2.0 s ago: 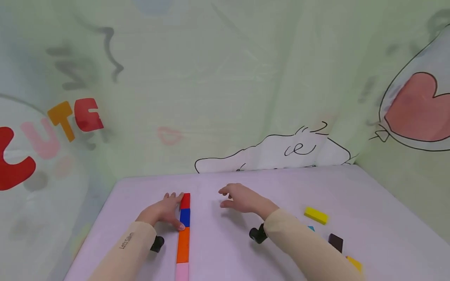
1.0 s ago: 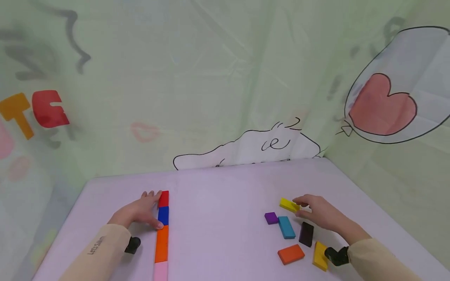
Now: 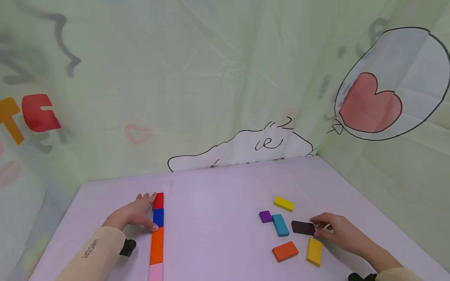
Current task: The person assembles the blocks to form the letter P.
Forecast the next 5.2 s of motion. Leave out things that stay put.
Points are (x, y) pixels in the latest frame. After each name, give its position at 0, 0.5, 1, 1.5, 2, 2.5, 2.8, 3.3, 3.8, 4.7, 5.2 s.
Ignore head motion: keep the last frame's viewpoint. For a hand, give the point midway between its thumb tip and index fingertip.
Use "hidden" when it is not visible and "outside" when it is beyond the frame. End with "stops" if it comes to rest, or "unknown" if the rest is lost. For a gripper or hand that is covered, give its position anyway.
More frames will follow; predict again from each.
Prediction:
dark brown block: (303, 228) (305, 216) (299, 198) (274, 191) (256, 192) (235, 196) (222, 199) (197, 199) (182, 197) (174, 196) (174, 196)
right hand: (321, 227) (324, 218) (316, 199) (292, 191) (273, 191) (251, 194) (238, 195) (215, 196) (200, 194) (192, 191) (191, 191)

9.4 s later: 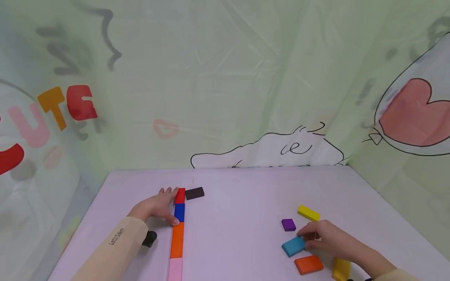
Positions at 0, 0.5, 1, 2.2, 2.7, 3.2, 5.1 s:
teal block: (294, 246) (267, 242) (249, 224) (219, 195) (216, 192) stops
right hand: (309, 241) (285, 241) (267, 224) (237, 195) (234, 191) (232, 190) (231, 190)

